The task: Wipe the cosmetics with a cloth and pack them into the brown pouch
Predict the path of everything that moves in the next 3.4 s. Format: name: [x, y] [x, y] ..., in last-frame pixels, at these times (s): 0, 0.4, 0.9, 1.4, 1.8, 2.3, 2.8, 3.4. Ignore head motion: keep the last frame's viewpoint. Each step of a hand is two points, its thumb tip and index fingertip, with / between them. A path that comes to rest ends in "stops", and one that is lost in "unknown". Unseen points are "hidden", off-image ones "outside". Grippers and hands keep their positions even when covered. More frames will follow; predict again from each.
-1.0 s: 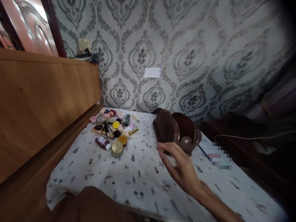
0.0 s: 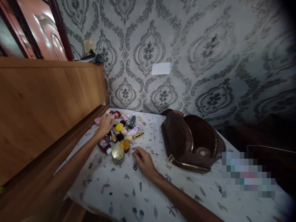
glass jar with flat gold lid: [101, 122] [103, 121] [105, 120] [105, 116] [104, 113] [93, 129] [89, 139] [91, 139]
left hand: [116, 121]/[114, 116] [107, 115]/[107, 116] [110, 123]/[106, 117] unknown

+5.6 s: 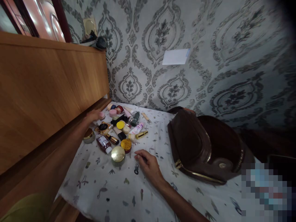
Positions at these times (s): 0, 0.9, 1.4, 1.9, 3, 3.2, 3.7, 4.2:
cream jar with pink lid: [102, 115] [102, 115] [102, 116] [102, 117] [173, 192] [184, 191] [184, 183] [184, 184]
small white cloth: hidden hidden [105, 118] [97, 122] [154, 159] [163, 164] [161, 159] [168, 168]
left hand: [105, 116]/[101, 112] [108, 131]/[105, 123] [107, 124]/[104, 120] [104, 117]/[102, 113] [155, 151]/[153, 145] [165, 169]/[164, 152] [159, 163]/[163, 157] [166, 173]/[174, 173]
right hand: [137, 155]/[134, 155] [137, 156]/[134, 155] [138, 156]/[134, 155] [138, 156]/[134, 155] [163, 160]/[152, 164] [167, 160]/[158, 157] [173, 163]/[158, 154] [172, 159]/[156, 159]

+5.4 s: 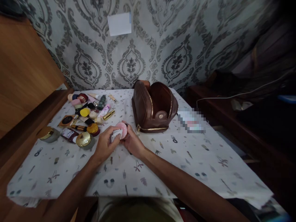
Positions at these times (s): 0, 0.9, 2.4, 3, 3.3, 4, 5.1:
small white cloth: [116, 134] [114, 131] [111, 130] [112, 130] [122, 132] [132, 139] [111, 129]
left hand: [119, 134]/[121, 131] [115, 132]/[119, 127] [117, 130]/[117, 124] [116, 131]/[116, 125] [121, 137]/[126, 131] [126, 145]/[135, 141] [113, 129]/[114, 122]
right hand: [127, 124]/[122, 122] [123, 129]/[120, 122] [129, 126]/[125, 125] [123, 132]/[126, 124] [127, 126]/[126, 124] [127, 127]/[123, 129] [124, 131]/[119, 129]

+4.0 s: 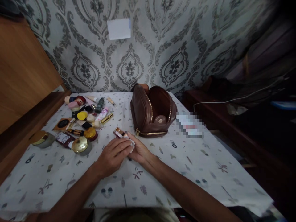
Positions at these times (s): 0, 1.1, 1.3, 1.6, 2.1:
cream jar with pink lid: [120, 134] [118, 141] [118, 140] [127, 133] [122, 135]
small white cloth: [131, 145] [109, 134] [114, 137] [125, 138] [123, 140]
left hand: [125, 151]/[134, 147] [112, 134]/[113, 127] [114, 139]/[119, 132] [118, 148]/[129, 145] [114, 143]/[124, 139]
right hand: [126, 131]/[122, 133] [123, 137]/[118, 134] [122, 138]/[118, 134] [133, 126]/[124, 130] [127, 131]/[121, 134]

